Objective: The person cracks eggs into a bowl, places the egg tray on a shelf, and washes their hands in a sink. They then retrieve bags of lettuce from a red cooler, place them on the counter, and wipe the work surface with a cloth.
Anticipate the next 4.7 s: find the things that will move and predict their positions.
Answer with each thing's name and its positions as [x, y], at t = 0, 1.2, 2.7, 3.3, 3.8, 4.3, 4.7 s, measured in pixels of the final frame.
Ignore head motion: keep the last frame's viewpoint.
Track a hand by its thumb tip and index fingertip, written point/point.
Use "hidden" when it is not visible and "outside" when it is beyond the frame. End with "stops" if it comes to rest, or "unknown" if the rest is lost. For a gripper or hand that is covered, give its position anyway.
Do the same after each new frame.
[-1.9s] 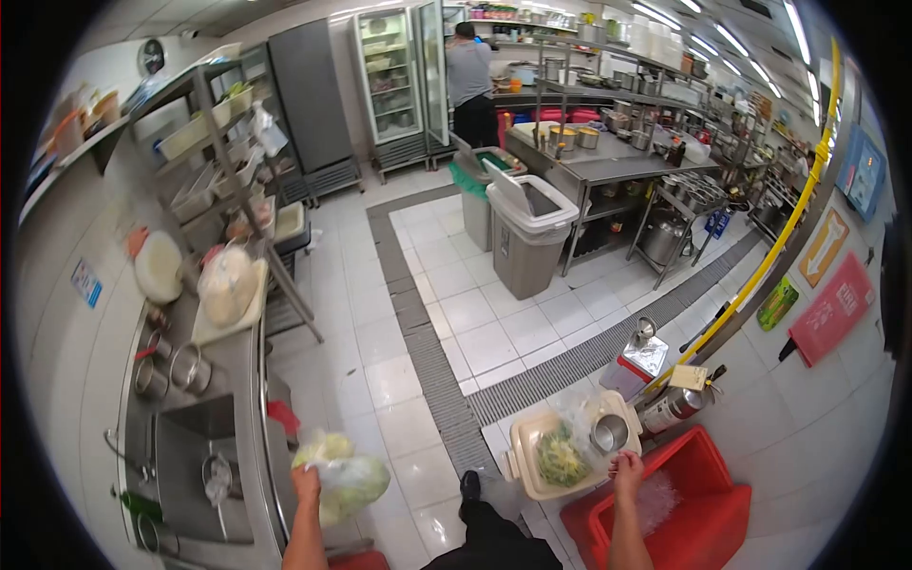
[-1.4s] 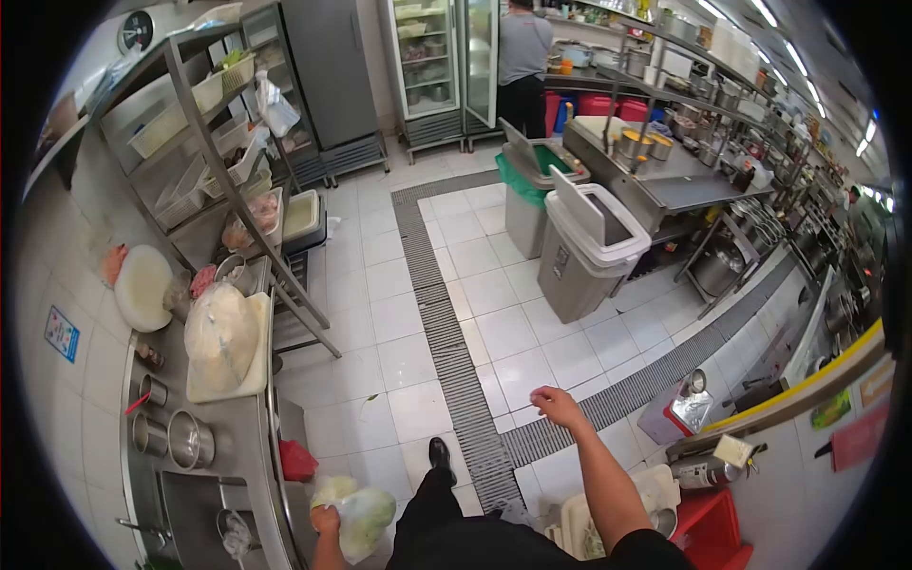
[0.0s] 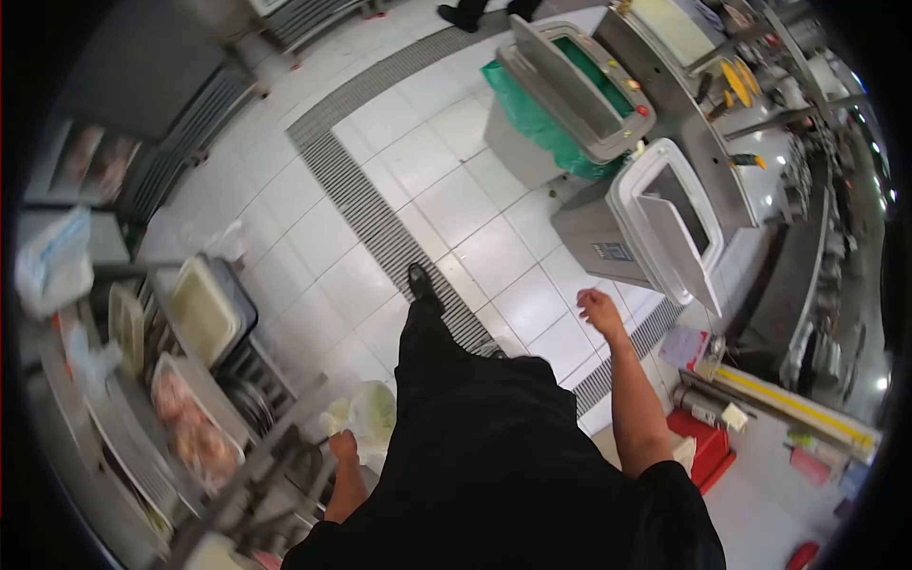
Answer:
clear plastic bags of lettuce: [365, 418] [311, 286] [286, 124] outside outside outside [708, 16]
left hand: [345, 427]/[346, 433] [287, 284]/[284, 290] [264, 121]/[260, 124] outside outside outside [709, 3]/[712, 3]
right hand: [581, 295]/[578, 294] [563, 357]/[556, 361] outside outside outside outside outside

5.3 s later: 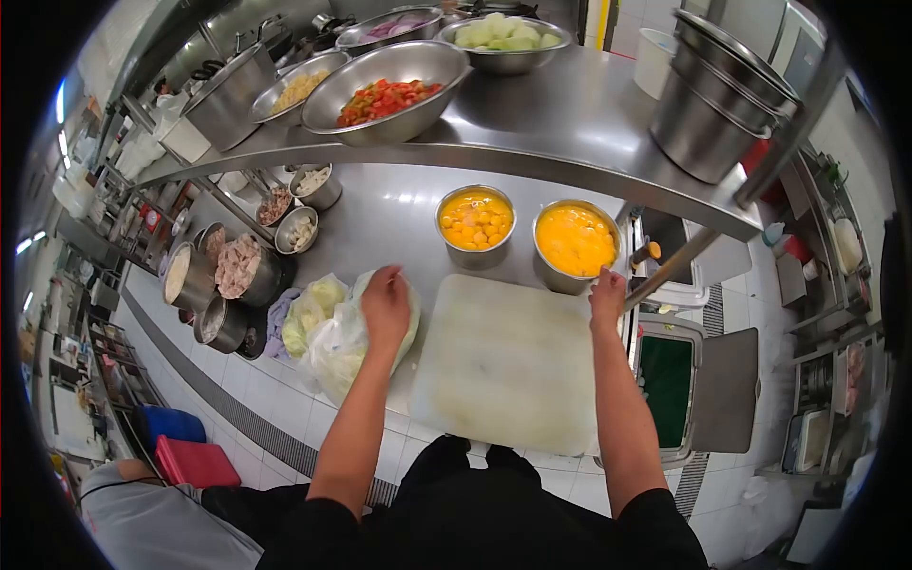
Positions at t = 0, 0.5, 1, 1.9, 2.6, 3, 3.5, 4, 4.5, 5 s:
steel pot of whole egg yolks: [476, 225] [471, 225] [405, 216] [359, 215] [359, 215] [359, 215] [359, 215] [359, 215] [359, 215] hidden
steel pot of broken egg yolks: [574, 244] [567, 240] [526, 220] [419, 184] stops
purple cloth: [281, 319] [281, 319] [281, 319] [281, 319] [272, 238] [509, 248] [602, 266] [588, 269] [648, 346] [636, 328]
left hand: [398, 275]/[398, 266] [432, 220]/[432, 210] [366, 212]/[367, 203] [267, 291]/[270, 288] [248, 242]/[251, 233] [489, 246]/[491, 232] [604, 285]/[606, 253] [595, 267]/[596, 258] [640, 359]/[658, 349] [636, 334]/[642, 327]
right hand: [603, 267]/[605, 273] [593, 254]/[590, 261] [541, 225]/[539, 230] [426, 171]/[430, 167] [421, 237]/[419, 236] [526, 406]/[522, 406] [596, 513]/[589, 513] [576, 518]/[570, 519] stops

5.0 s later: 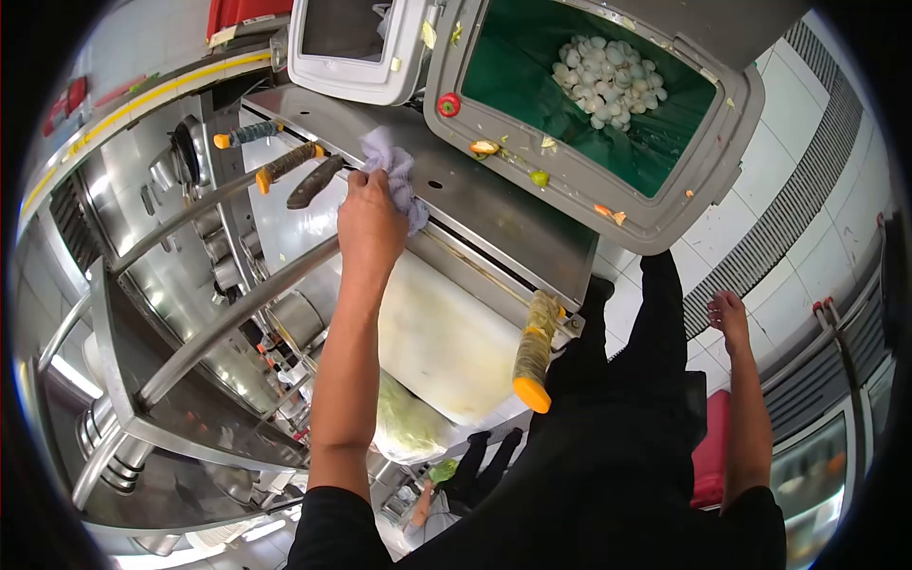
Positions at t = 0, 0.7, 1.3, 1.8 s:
purple cloth: [392, 178] [418, 188] stops
left hand: [389, 200]/[384, 178] [393, 222]/[387, 189] stops
right hand: [717, 293]/[715, 294] [700, 380]/[679, 383] stops

